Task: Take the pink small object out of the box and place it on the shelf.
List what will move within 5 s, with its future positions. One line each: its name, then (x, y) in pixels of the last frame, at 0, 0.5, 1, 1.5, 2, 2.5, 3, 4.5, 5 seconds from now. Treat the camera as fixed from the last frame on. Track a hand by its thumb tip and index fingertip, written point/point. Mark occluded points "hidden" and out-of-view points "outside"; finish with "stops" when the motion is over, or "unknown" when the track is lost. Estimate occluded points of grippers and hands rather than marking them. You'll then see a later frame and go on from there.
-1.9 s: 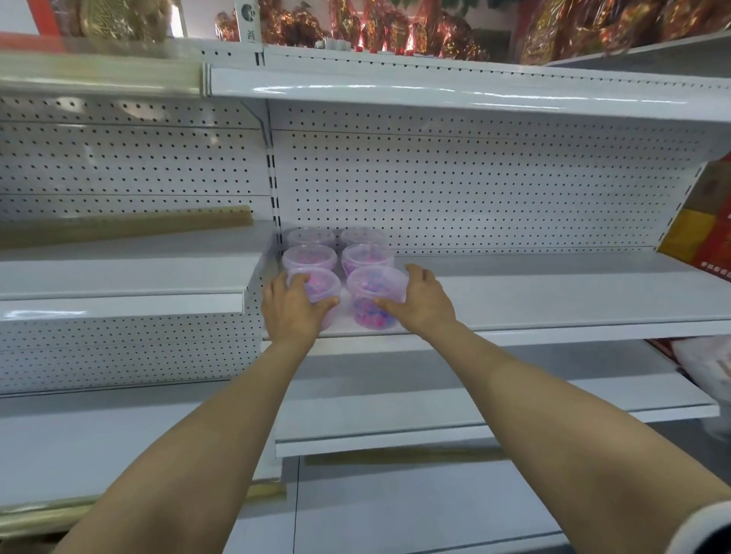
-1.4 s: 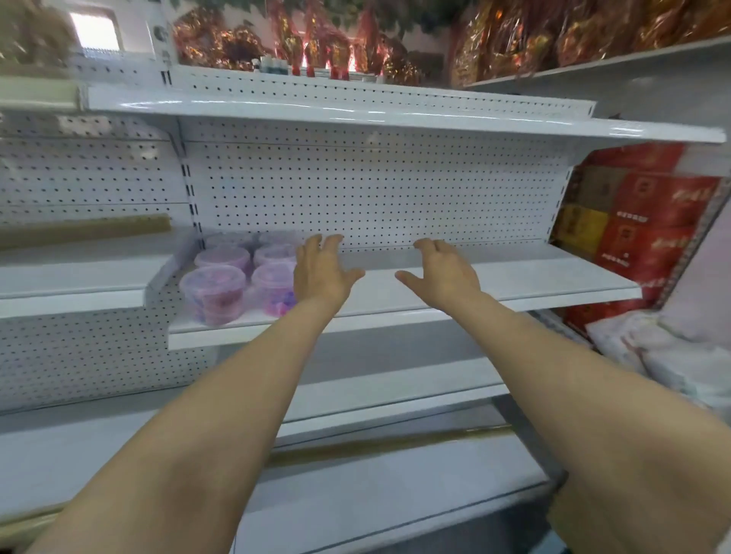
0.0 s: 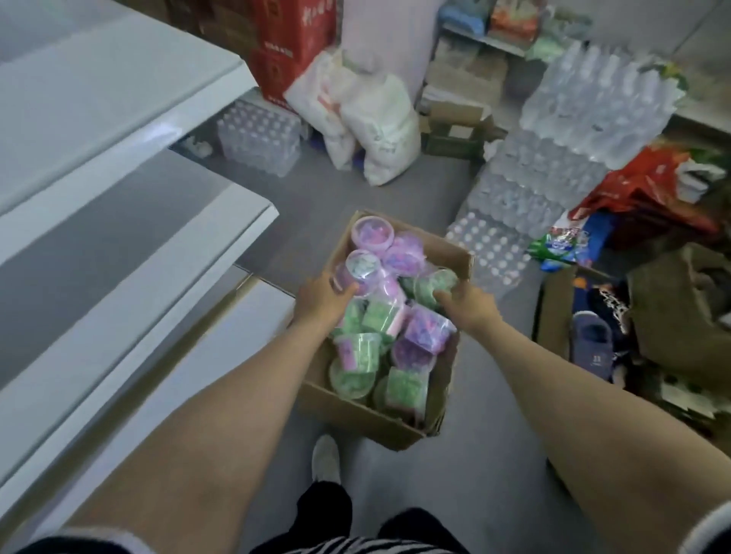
clear tub of pink beads: (360, 270) (362, 265) (360, 275) (358, 281) (370, 289) (371, 296) (393, 295) (368, 299) (354, 336)
clear tub of pink beads: (427, 329) (423, 328) (422, 327) (434, 328) (434, 305) (438, 296) (441, 294) (438, 291) (430, 323)
left hand: (356, 282)/(334, 275) (378, 259)/(362, 253) (374, 257)/(352, 247) (366, 260)/(356, 269) (368, 274)/(350, 271) (373, 258)/(356, 265) (386, 279)/(381, 290) (362, 280)/(355, 283) (350, 311)/(334, 330)
right hand: (434, 291)/(449, 297) (433, 302)/(440, 324) (436, 305)/(447, 336) (429, 323)/(441, 341) (433, 303)/(442, 315) (438, 292)/(445, 307) (444, 293)/(447, 302) (440, 296)/(439, 305) (433, 330)/(434, 334)

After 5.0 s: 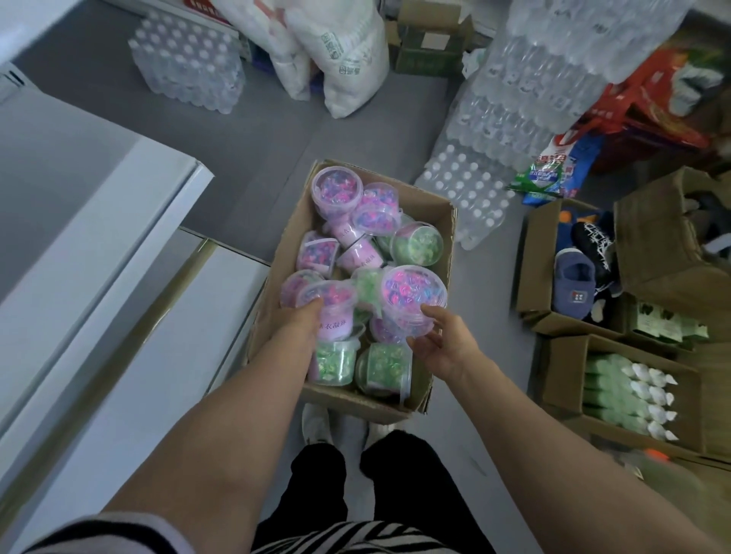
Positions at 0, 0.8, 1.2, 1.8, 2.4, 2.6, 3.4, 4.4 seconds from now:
clear tub of pink beads: (328, 310) outside hidden hidden hidden hidden hidden hidden
clear tub of pink beads: (411, 300) (238, 478) hidden hidden hidden hidden hidden hidden
left hand: (318, 289)/(304, 308) (89, 424)/(94, 414) unknown
right hand: (416, 312)/(417, 314) (273, 308)/(275, 306) unknown

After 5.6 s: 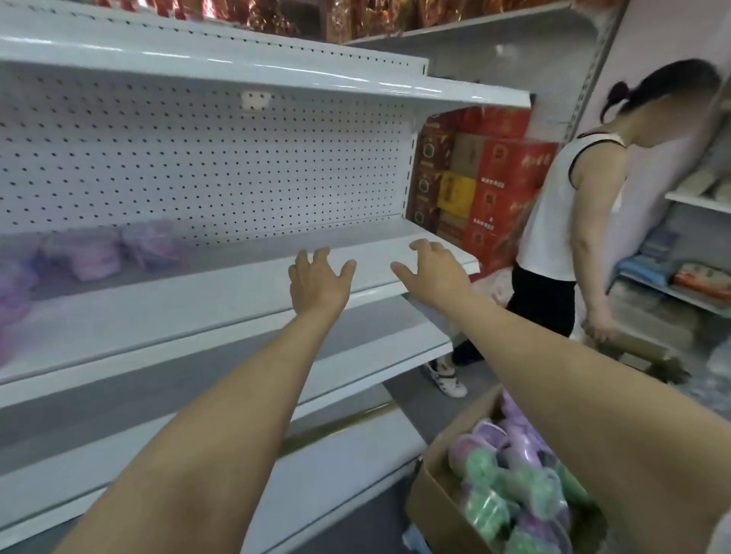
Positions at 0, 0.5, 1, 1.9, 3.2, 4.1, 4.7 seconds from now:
clear tub of pink beads: hidden (520, 406) (520, 406) (521, 404) (445, 387) (137, 294) (112, 286)
clear tub of pink beads: hidden (549, 435) (549, 435) (555, 424) (503, 400) (256, 278) (193, 261)
left hand: (350, 259)/(325, 250) (476, 361)/(450, 356) (493, 401)/(477, 406) (521, 395)/(521, 406) (449, 379)/(442, 388) (121, 278)/(110, 304) (76, 267)/(72, 300)
right hand: (396, 262)/(416, 243) (530, 366)/(549, 363) (554, 429)/(569, 449) (552, 421)/(564, 423) (518, 384)/(525, 398) (272, 260)/(280, 278) (208, 243)/(219, 261)

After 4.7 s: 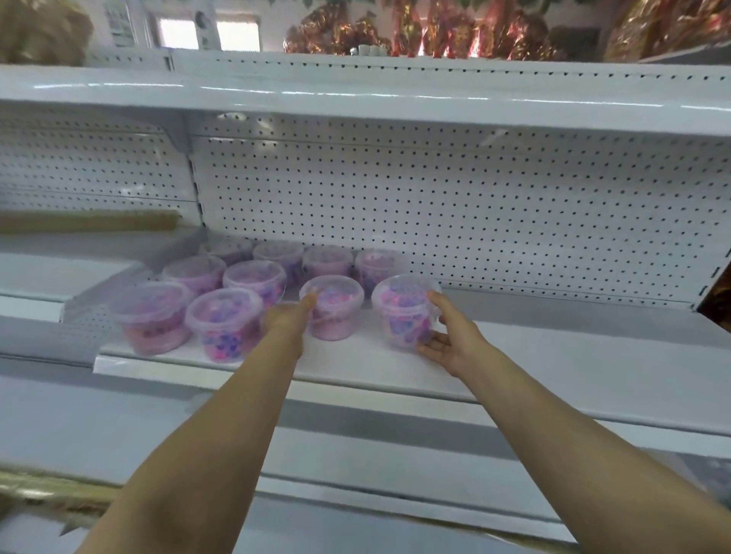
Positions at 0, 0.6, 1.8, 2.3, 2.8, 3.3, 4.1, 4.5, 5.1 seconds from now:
clear tub of pink beads: (332, 306) (331, 305) (319, 290) stops
clear tub of pink beads: (405, 310) (389, 312) (380, 309) stops
left hand: (314, 288)/(303, 312) (336, 312)/(325, 299) (364, 291)/(347, 274) (729, 523)/(637, 429) outside outside outside outside outside
right hand: (427, 296)/(430, 315) (392, 300)/(420, 290) (409, 301)/(442, 282) outside outside outside outside outside outside

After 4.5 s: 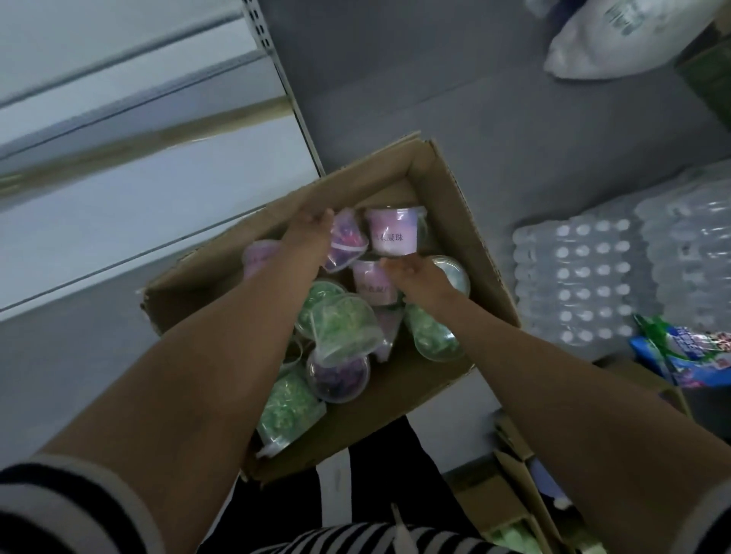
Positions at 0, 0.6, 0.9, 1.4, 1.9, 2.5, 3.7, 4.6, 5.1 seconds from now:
clear tub of pink beads: (344, 239) (325, 246) (290, 264) (226, 323) (219, 320) (195, 340) hidden hidden hidden
clear tub of green beads: (345, 328) (345, 328) (338, 336) (352, 293) (334, 284) stops
left hand: (329, 208)/(331, 223) (313, 262)/(308, 269) (281, 295)/(263, 300) (214, 359)/(191, 365) (205, 357)/(185, 360) (188, 377)/(172, 381) unknown
right hand: (377, 259)/(386, 275) (368, 285)/(379, 307) (322, 322)/(333, 362) (287, 343)/(302, 337) (321, 370)/(348, 353) (334, 385)/(356, 372) unknown

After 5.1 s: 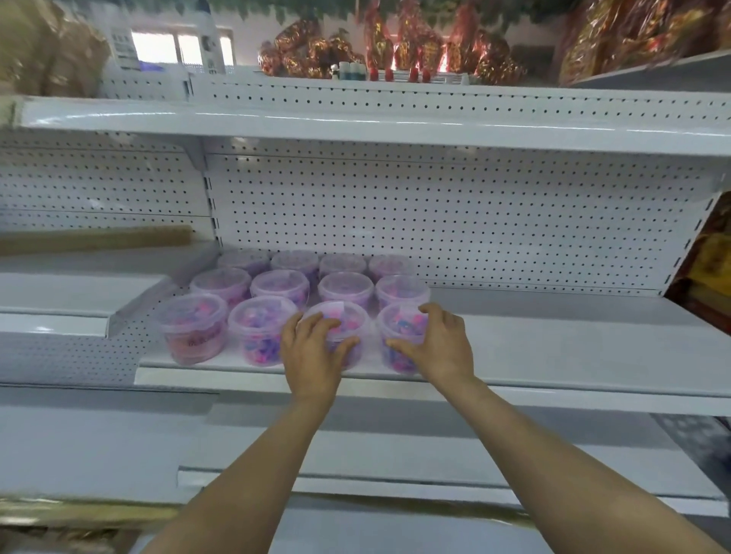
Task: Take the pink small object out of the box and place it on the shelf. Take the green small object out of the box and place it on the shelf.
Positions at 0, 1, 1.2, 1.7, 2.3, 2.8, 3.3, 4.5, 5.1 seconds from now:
clear tub of green beads: outside outside outside outside outside outside outside (558, 345) (474, 295)
clear tub of green beads: outside outside outside outside outside outside outside (644, 368) (540, 323)
left hand: (353, 342)/(335, 328) (524, 350)/(495, 327) (615, 382)/(575, 350) outside outside outside outside (539, 338)/(541, 358) (468, 290)/(461, 302)
right hand: (387, 342)/(421, 310) (572, 358)/(612, 342) (676, 394)/(719, 379) outside outside outside outside (703, 360)/(680, 373) (576, 308)/(573, 325)

